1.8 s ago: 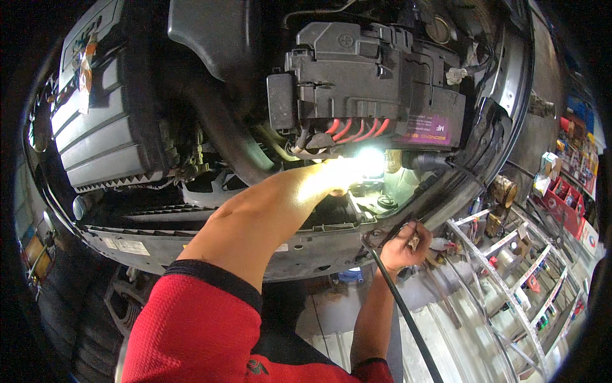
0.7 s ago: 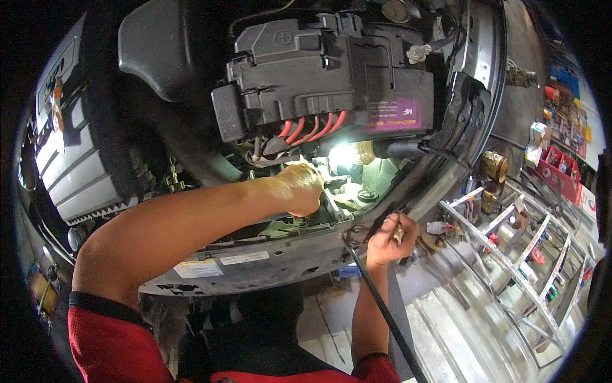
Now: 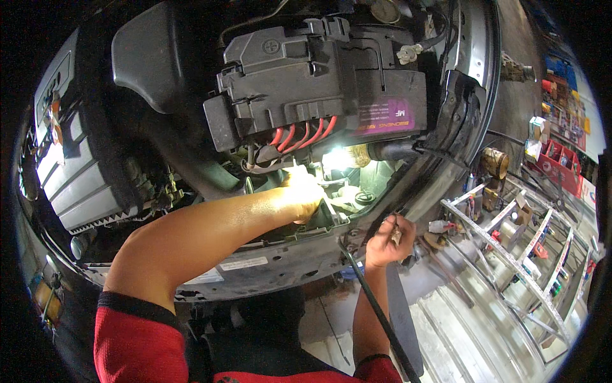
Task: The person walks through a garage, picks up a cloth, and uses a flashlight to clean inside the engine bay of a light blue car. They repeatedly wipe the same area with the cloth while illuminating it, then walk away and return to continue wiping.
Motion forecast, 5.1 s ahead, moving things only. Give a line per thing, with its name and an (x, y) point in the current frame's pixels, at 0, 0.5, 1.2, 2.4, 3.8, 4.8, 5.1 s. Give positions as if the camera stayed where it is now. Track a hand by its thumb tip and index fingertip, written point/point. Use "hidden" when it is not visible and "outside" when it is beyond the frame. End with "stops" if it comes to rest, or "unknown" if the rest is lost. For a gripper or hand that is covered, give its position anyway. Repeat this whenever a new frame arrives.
left hand: (301, 211)/(304, 202) (292, 209)/(308, 197) (313, 199)/(327, 189) (342, 185)/(340, 181) (306, 209)/(302, 207) (306, 216)/(303, 214) (293, 208)/(291, 206)

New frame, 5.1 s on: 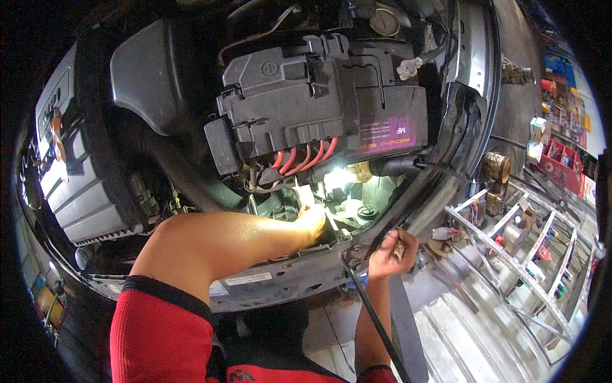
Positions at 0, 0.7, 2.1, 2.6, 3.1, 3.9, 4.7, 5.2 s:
blue perforated sanding disc: hidden hidden hidden hidden hidden (225, 254) (229, 242) (228, 242)
small crumpled beige wad: (399, 250) (398, 251) (398, 250) (398, 250) (399, 249) (406, 262) (400, 255) (399, 254)
left hand: (296, 221)/(294, 218) (311, 230)/(303, 231) (315, 231)/(308, 228) (313, 229)/(309, 226) (300, 222)/(301, 216) (220, 273)/(221, 253) (221, 264)/(225, 247) (220, 264)/(221, 246)
right hand: (396, 230)/(397, 232) (395, 230)/(397, 232) (395, 230)/(398, 230) (396, 230)/(399, 230) (396, 231)/(399, 231) (400, 246)/(405, 246) (394, 235)/(399, 234) (393, 234)/(399, 234)

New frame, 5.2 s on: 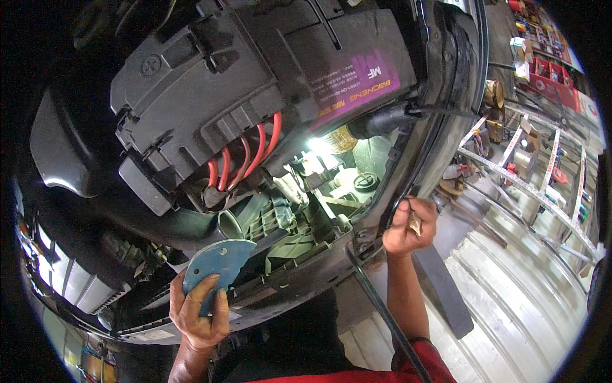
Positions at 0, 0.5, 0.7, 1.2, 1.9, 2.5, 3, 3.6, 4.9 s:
blue perforated sanding disc: (217, 268) (227, 262) (218, 266) (230, 300) (328, 363) (372, 358) (383, 352) (373, 373) (397, 327)
small crumpled beige wad: (415, 224) (413, 223) (415, 223) (417, 208) (373, 357) (394, 353) (399, 347) hidden hidden
left hand: (218, 294)/(210, 276) (210, 291)/(197, 265) (208, 291)/(175, 261) (219, 317)/(188, 297) (315, 373)/(306, 360) (375, 365)/(372, 344) (384, 355)/(389, 343) (394, 361)/(389, 355) (407, 305)/(395, 297)
right hand: (402, 203)/(409, 200) (401, 202)/(407, 199) (403, 201)/(408, 197) (407, 187)/(412, 185) (355, 362)/(359, 350) (386, 357)/(391, 349) (392, 351)/(399, 343) (396, 367)/(397, 360) (407, 337)/(403, 334)

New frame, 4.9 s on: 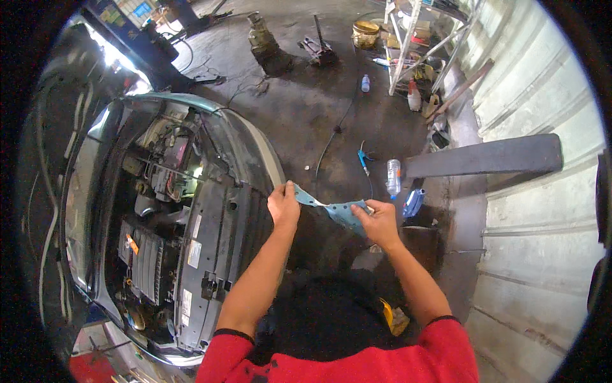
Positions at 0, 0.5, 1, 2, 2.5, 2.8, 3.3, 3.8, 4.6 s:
blue perforated sanding disc: (344, 214) (388, 251) hidden hidden hidden hidden hidden hidden hidden
small blue sandpaper strip: (303, 196) (242, 177) (360, 226) (271, 238) (237, 254) (213, 247) (204, 228) hidden hidden
small crumpled beige wad: hidden hidden hidden (302, 223) (255, 245) (225, 238) (217, 218) (231, 147) (230, 151)
left hand: (289, 183)/(290, 190) (244, 166)/(239, 173) (354, 215)/(353, 215) (273, 237)/(271, 229) (233, 259)/(232, 257) (205, 252)/(210, 252) (193, 231)/(195, 233) (203, 202)/(205, 201) (236, 176)/(241, 177)
right hand: (353, 210)/(360, 215) (389, 260)/(390, 261) (379, 249)/(374, 250) (286, 230)/(287, 227) (245, 254)/(248, 252) (220, 247)/(223, 246) (212, 228)/(215, 229) (228, 154)/(231, 153) (226, 154)/(230, 151)

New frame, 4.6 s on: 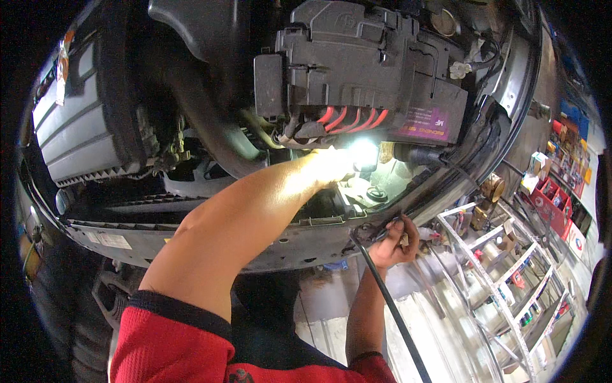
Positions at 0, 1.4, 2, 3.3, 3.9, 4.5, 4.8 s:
left hand: (353, 173)/(351, 172) (359, 172)/(359, 173) (363, 169)/(364, 169) (359, 170)/(361, 168) stops

